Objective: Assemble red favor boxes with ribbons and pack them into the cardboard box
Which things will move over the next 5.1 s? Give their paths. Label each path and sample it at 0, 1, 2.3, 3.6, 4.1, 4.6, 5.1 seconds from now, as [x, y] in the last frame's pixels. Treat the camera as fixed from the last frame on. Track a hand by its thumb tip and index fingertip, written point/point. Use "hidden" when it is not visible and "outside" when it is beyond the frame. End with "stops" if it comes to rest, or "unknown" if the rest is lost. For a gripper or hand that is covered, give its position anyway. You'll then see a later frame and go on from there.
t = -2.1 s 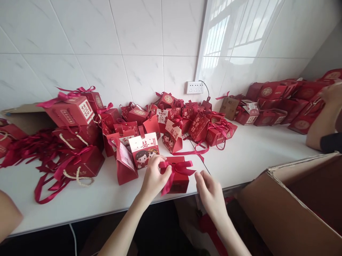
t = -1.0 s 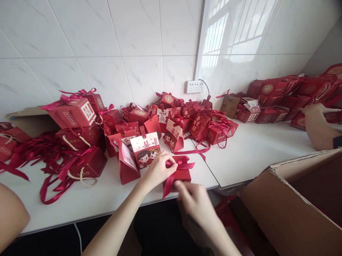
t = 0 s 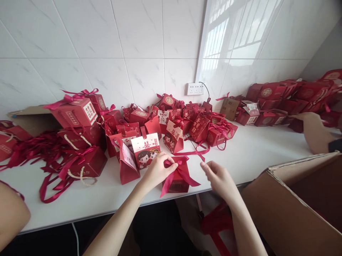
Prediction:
left hand: [176, 163]/[173, 167] [177, 165]/[175, 168] [165, 164]/[163, 172] [180, 166]/[180, 169] [181, 166]/[180, 170] [182, 166]/[184, 169] [183, 166]/[184, 169]
right hand: [199, 165]/[206, 178] [170, 187]/[163, 188] [188, 159]/[195, 170] [193, 173]/[201, 186] [197, 179]/[204, 194] [161, 189]/[159, 205] [177, 190]/[169, 210]

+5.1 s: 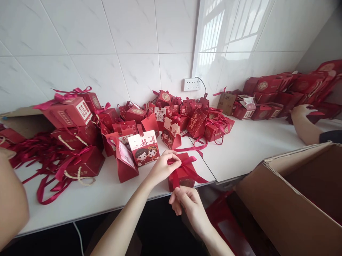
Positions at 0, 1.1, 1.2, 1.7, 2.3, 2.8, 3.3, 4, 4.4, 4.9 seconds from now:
small red favor box with ribbon bow: [182, 173] [180, 173] [180, 172] [179, 173] [180, 173] [186, 169] [230, 184] outside outside [300, 181]
left hand: [180, 161]/[181, 164] [168, 166]/[162, 174] [170, 171]/[163, 184] [164, 193]/[160, 200] [168, 162]/[162, 174] [179, 170]/[178, 173] [209, 181]/[207, 186] [314, 216]/[319, 203] [307, 218]/[311, 201] [318, 229]/[310, 204]
right hand: [175, 185]/[168, 205] [190, 154]/[198, 166] [190, 155]/[196, 167] [194, 152]/[197, 165] [193, 157]/[197, 168] [187, 184]/[198, 152] [222, 197]/[268, 176] unknown

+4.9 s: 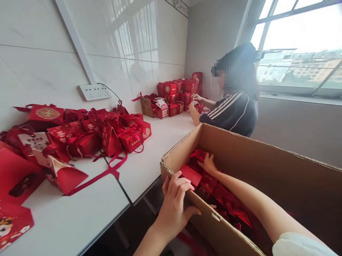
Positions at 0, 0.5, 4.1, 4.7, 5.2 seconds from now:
small red favor box with ribbon bow: [199, 158] [211, 151] hidden hidden hidden
red favor box with gold emblem and cream rope handles: hidden hidden [28, 252] [93, 210] [111, 208]
left hand: [198, 207]/[190, 188] [197, 206]/[191, 190] outside [60, 217]/[66, 210] [93, 185]/[96, 183]
right hand: [196, 158]/[203, 151] [216, 150]/[207, 153] unknown

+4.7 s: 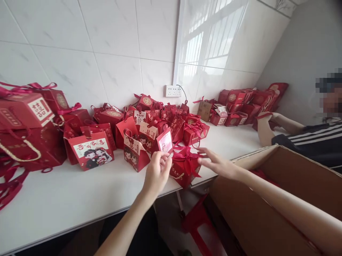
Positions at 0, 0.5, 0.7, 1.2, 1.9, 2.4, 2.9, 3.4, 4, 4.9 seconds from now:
red favor box with gold emblem and cream rope handles: [185, 168] [186, 175] [186, 175] [185, 174] [186, 175] [187, 176] [192, 168] [224, 143] [206, 162] [213, 168]
left hand: [170, 161]/[169, 159] [179, 153]/[177, 153] [179, 154]/[177, 155] [175, 159]/[172, 166] [181, 168]/[176, 174] [173, 170]/[173, 179] [171, 179]/[170, 192] [174, 179]/[174, 186] [201, 164]/[191, 141] [216, 194]/[222, 194]
right hand: [196, 161]/[194, 151] [196, 150]/[200, 161] [191, 157]/[200, 166] [192, 164]/[199, 170] [194, 173]/[207, 181] [201, 181]/[210, 180] [200, 176]/[194, 152] [232, 142]/[209, 147] [210, 178]/[211, 152] [218, 187]/[222, 159]

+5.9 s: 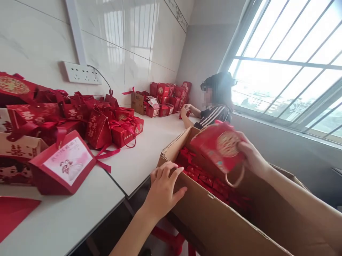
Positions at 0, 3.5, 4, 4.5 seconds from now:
right hand: [232, 143]/[222, 137] [143, 210]/[140, 205] [144, 214]/[142, 212] [137, 215]/[138, 216]

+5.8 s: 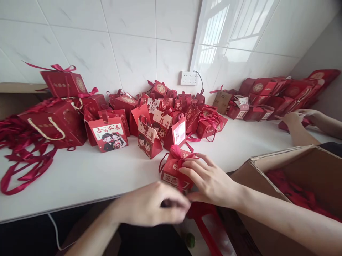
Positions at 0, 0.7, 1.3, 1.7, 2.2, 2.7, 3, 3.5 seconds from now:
red favor box with white double-happiness label: [177, 171] [179, 169] [181, 166] [185, 174] [188, 172] [187, 173] [190, 172] [191, 170]
left hand: [181, 204]/[188, 203] [167, 160]/[166, 161] [189, 181]/[190, 187] [189, 158]/[191, 161] [187, 162]/[187, 163] stops
right hand: [183, 195]/[181, 170] [185, 185]/[181, 171] [186, 181]/[186, 174] [193, 178]/[189, 180] [190, 186]/[188, 189] [192, 193]/[196, 186] [195, 159]/[208, 166] [195, 162]/[204, 168]

